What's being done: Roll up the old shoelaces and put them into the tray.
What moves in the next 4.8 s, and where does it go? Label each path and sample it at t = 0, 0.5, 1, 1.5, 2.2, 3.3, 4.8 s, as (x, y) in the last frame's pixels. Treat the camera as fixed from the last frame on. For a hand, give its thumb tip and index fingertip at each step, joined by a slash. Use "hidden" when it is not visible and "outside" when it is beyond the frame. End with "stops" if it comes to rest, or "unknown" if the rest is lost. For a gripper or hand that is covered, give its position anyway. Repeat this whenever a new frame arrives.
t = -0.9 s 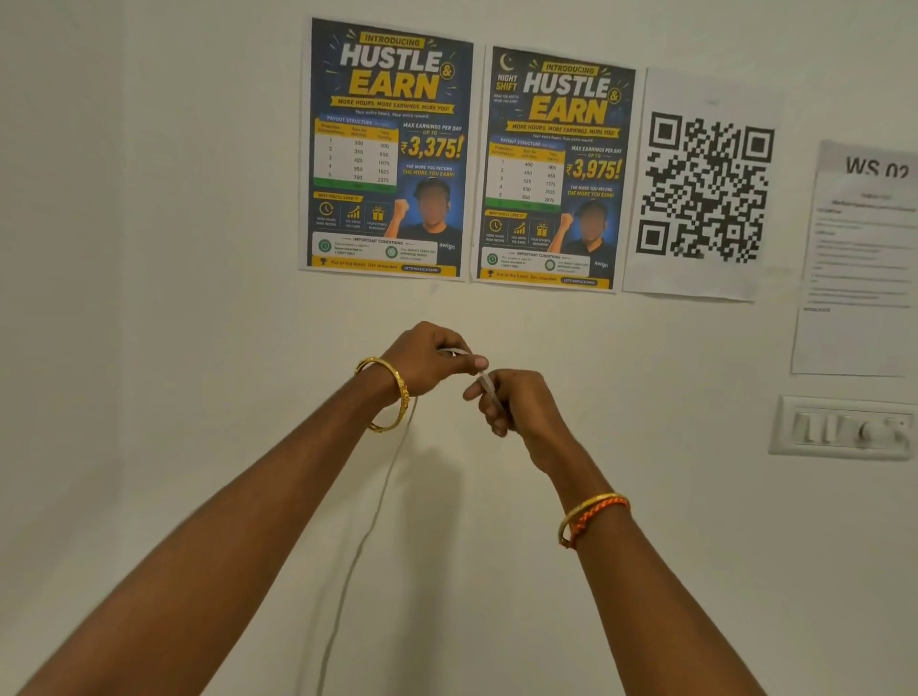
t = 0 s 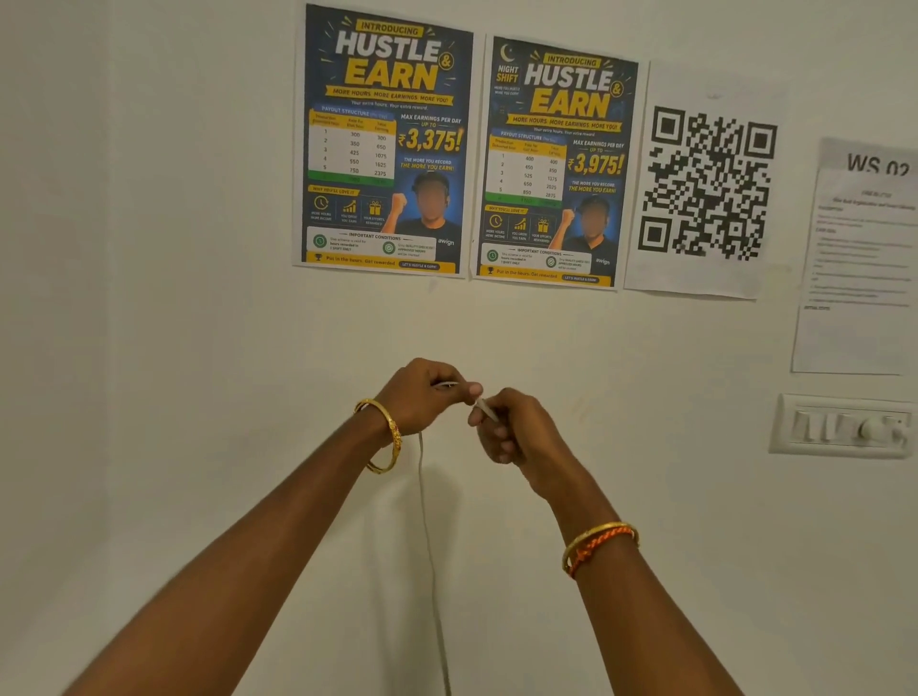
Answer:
white shoelace: (478, 403) (497, 401) (487, 409) (508, 422) (506, 399) (516, 402) (509, 421)
left hand: (482, 381)/(474, 400) (499, 419)/(495, 457) (469, 377)/(463, 399) (498, 419)/(491, 446) (502, 430)/(508, 464) (516, 426)/(510, 465) (499, 444)/(488, 436)
right hand: (494, 407)/(470, 426) (515, 365)/(492, 360) (497, 403)/(481, 428) (516, 395)/(490, 396) (522, 366)/(501, 362) (529, 370)/(503, 373) (508, 409)/(490, 405)

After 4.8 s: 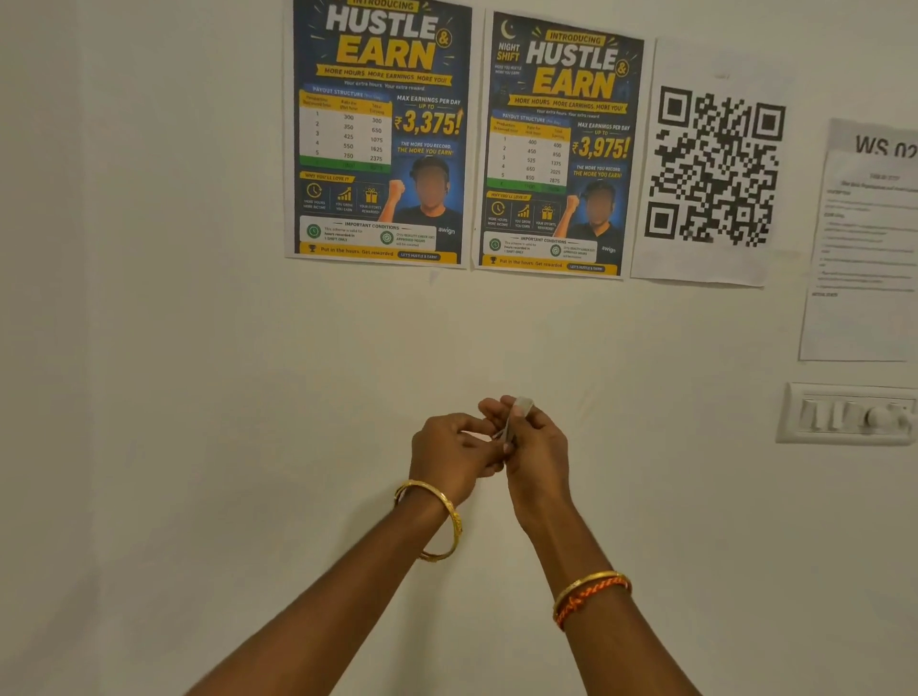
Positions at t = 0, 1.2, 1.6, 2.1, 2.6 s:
white shoelace: (516, 416) (585, 693) outside outside outside
left hand: (507, 441)/(496, 433) (577, 695)/outside outside outside outside
right hand: (516, 404)/(497, 400) (581, 681)/(572, 679) outside outside outside

